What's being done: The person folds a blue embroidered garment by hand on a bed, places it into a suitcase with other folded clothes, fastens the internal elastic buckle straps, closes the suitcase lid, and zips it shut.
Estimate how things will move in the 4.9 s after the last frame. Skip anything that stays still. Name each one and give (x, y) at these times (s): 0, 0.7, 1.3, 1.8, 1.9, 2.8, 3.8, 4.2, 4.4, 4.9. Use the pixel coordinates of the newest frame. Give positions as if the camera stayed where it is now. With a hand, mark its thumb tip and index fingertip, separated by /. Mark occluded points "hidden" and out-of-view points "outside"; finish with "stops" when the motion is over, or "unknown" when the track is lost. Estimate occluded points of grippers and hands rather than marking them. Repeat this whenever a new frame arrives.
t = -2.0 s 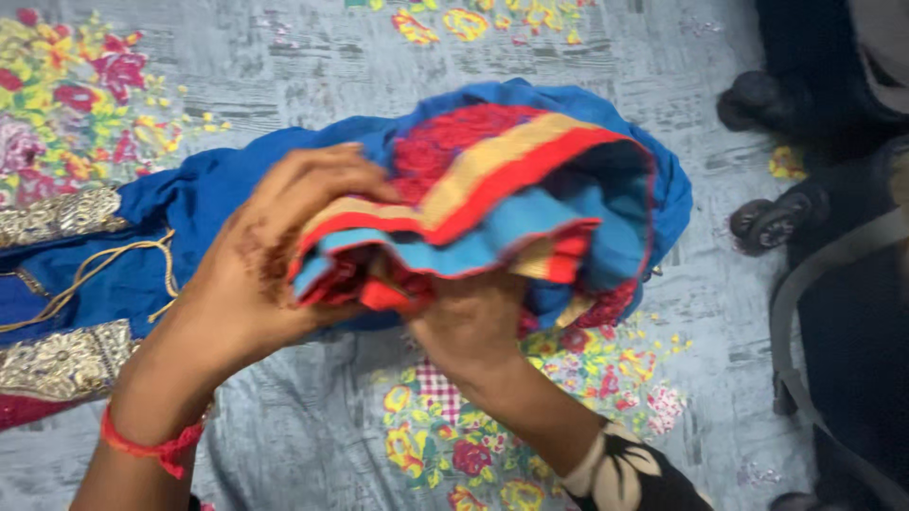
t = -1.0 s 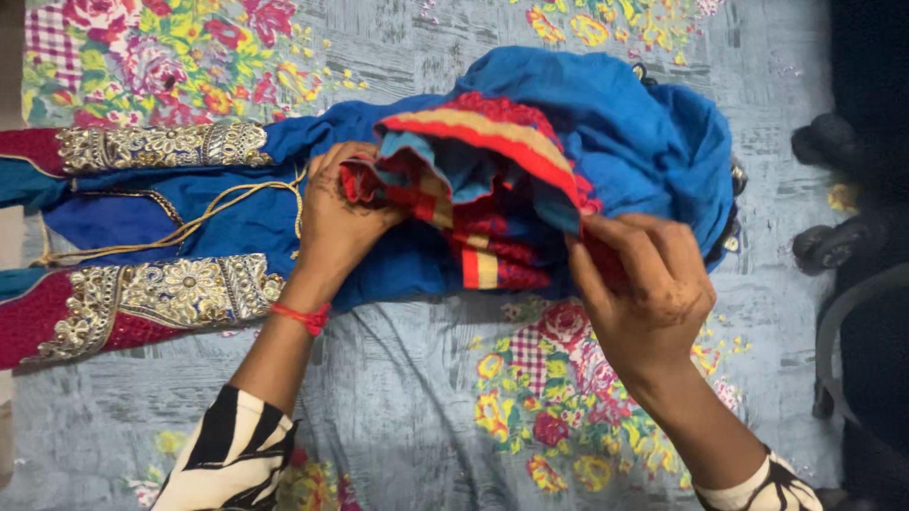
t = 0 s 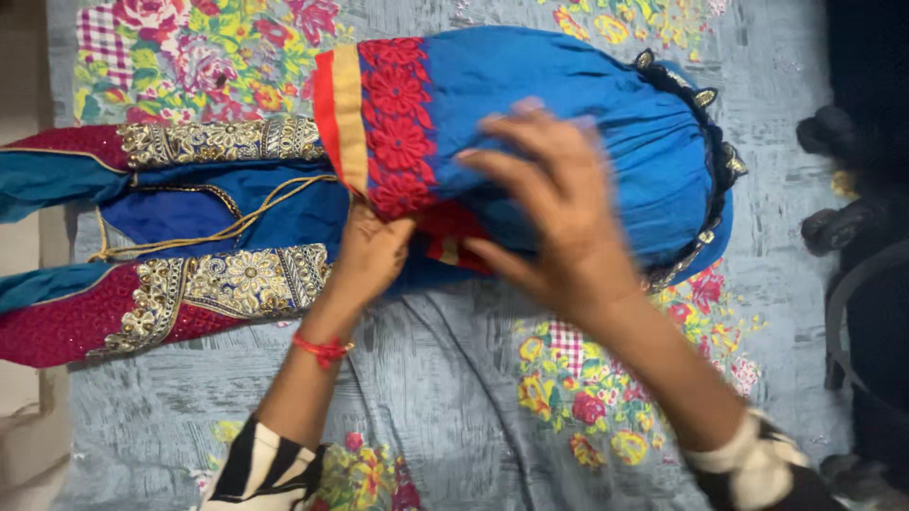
blue embroidered garment: (391, 199) (378, 200) (381, 202) (380, 203) (385, 209) (379, 229) (364, 227) (339, 245) (348, 237) (249, 280)
left hand: (414, 215)/(413, 202) (407, 301)/(309, 151) (416, 267)/(384, 183) (429, 252)/(389, 158) (431, 253)/(393, 159) (418, 253)/(384, 162) (213, 274)/(172, 231) (117, 336)/(23, 365) (146, 324)/(64, 350) (90, 346)/outside
right hand: (481, 246)/(476, 157) (463, 271)/(438, 202) (465, 255)/(457, 165) (430, 250)/(443, 156) (432, 260)/(446, 164) (406, 269)/(409, 183) (325, 265)/(324, 163) (158, 257)/(117, 208) (152, 224)/(124, 186) (98, 173)/(69, 137)

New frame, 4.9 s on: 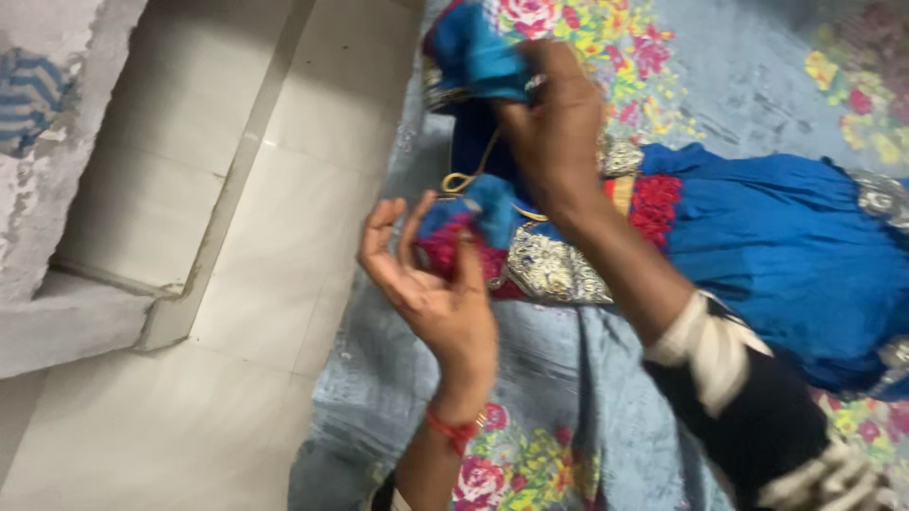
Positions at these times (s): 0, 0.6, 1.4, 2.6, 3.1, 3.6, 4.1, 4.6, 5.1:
blue embroidered garment: (653, 234) (779, 220) (805, 226) (752, 239) (731, 247) (710, 337) (747, 365) (687, 364) (699, 361)
left hand: (468, 236)/(393, 207) outside outside/(845, 510) (760, 329)/(709, 306) (733, 321)/(710, 313) (633, 396)/(643, 386) (731, 385)/(657, 327) (636, 382)/(588, 342) (638, 368)/(585, 332)
right hand: (505, 91)/(520, 54) outside (832, 359)/(851, 316) (790, 158)/(803, 139) (802, 195)/(797, 187) (827, 351)/(819, 347) (808, 434)/(833, 397) (726, 410)/(766, 393) (731, 405)/(769, 387)

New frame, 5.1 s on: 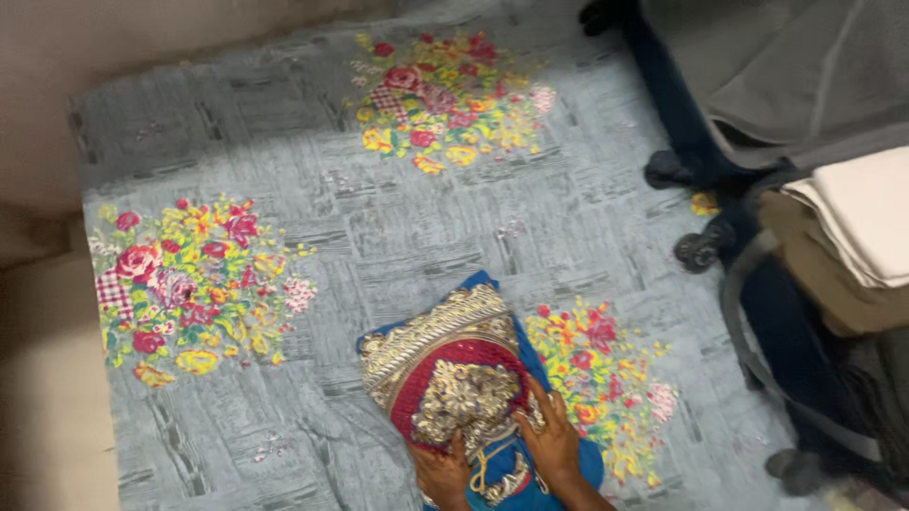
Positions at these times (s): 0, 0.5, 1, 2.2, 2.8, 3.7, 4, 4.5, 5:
blue embroidered garment: (476, 400) (514, 475) outside outside outside outside outside outside outside
left hand: (457, 427)/(401, 435) (475, 496)/(424, 487) outside outside outside outside outside outside outside
right hand: (515, 416)/(534, 379) (561, 478)/(580, 424) outside outside outside outside outside outside outside

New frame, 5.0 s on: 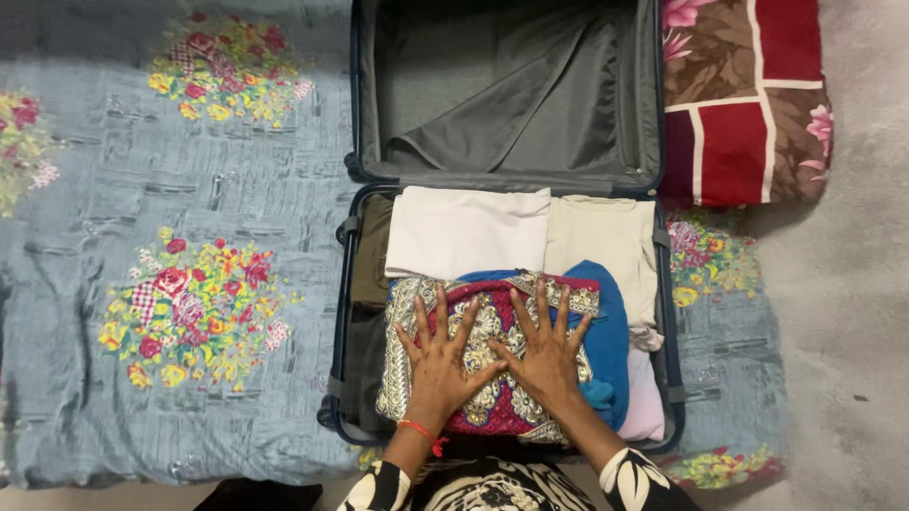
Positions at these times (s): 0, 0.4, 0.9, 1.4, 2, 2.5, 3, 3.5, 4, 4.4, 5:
blue embroidered garment: (500, 355) (488, 329) (491, 336) (478, 370) (478, 377) (480, 375) (479, 367) (460, 359) (470, 375) (498, 371) (488, 360)
grey elastic buckle strap: hidden hidden hidden hidden hidden hidden hidden hidden (616, 380) (628, 370) (638, 377)
left hand: (508, 367)/(478, 302) (492, 342)/(468, 290) (491, 344)/(474, 295) (423, 318)/(409, 284) (394, 302)/(388, 300) (428, 332)/(420, 296) (470, 371)/(464, 316) (510, 443)/(520, 373) (527, 434)/(534, 377) (586, 417)/(590, 359) (574, 398)/(578, 347)
right hand: (489, 344)/(513, 290) (477, 325)/(499, 279) (478, 327)/(500, 285) (522, 313)/(532, 288) (537, 300)/(557, 307) (556, 328)/(565, 304) (558, 357)/(556, 335) (545, 418)/(549, 406) (610, 376)/(605, 373) (623, 369)/(616, 365) (643, 375)/(621, 378)

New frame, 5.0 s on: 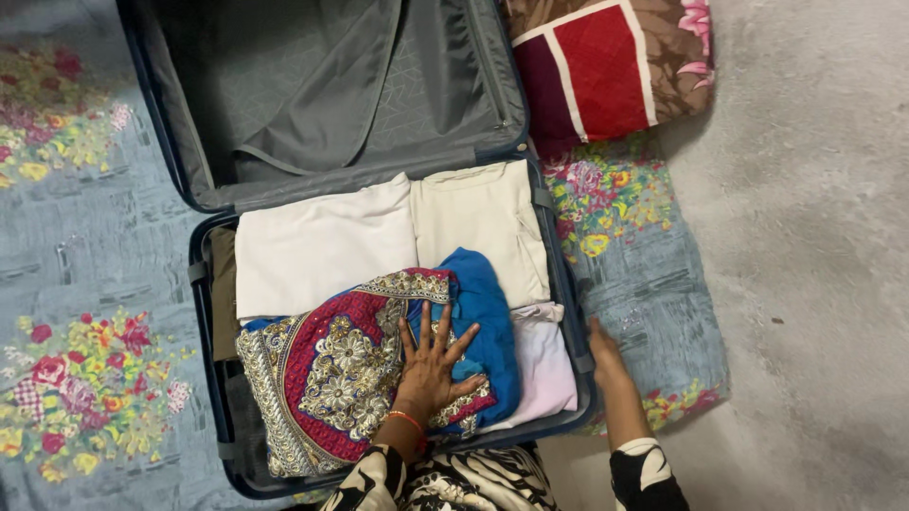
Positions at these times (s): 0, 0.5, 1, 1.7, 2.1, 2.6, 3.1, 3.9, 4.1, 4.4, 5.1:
blue embroidered garment: (379, 365) (388, 360) (404, 337) stops
grey elastic buckle strap: (587, 321) (590, 285) (519, 317) (502, 299) (466, 294) (427, 310) (478, 289) (512, 273) stops
left hand: (486, 380)/(477, 323) (493, 375)/(484, 319) (490, 368)/(479, 331) (490, 327)/(494, 321) (424, 321)/(432, 320) (372, 347)/(374, 344) (415, 335)/(399, 328) (316, 371)/(312, 360) (255, 388)/(252, 377) (173, 398)/(168, 392) (247, 351)/(249, 359)
right hand: (593, 316)/(573, 324) (592, 293)/(595, 277) (499, 346)/(514, 333) (500, 349)/(498, 327) (467, 364)/(466, 332) (407, 362)/(400, 345) (451, 339)/(458, 318) (385, 350)/(390, 335) (310, 367)/(309, 356) (203, 383)/(201, 372) (182, 326)/(179, 322)

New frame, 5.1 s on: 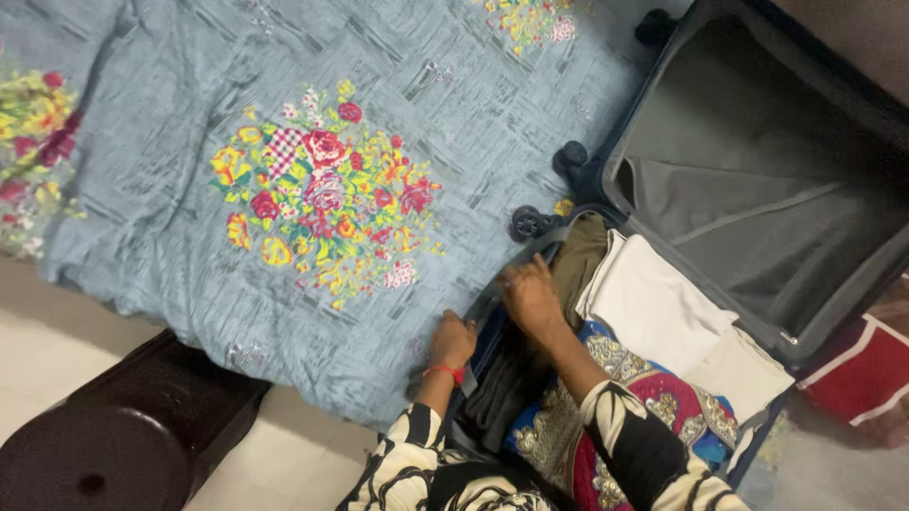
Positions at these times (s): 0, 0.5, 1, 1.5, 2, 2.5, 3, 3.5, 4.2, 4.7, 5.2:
grey elastic buckle strap: (724, 457) (724, 457) (724, 457) (724, 457) (724, 457) (724, 457) (724, 457) (659, 498) (646, 458) (643, 475) (641, 498)
grey elastic buckle strap: (476, 312) (483, 291) (502, 303) (618, 409) (677, 508) outside outside outside outside outside outside
left hand: (471, 322)/(454, 321) (481, 308)/(482, 298) (497, 306)/(509, 307) (614, 415)/(622, 394) outside/(701, 506) outside outside outside outside outside outside
right hand: (504, 287)/(503, 279) (494, 305)/(485, 287) (504, 312)/(520, 297) (601, 409)/(625, 390) (675, 510)/(674, 496) outside outside outside outside outside outside

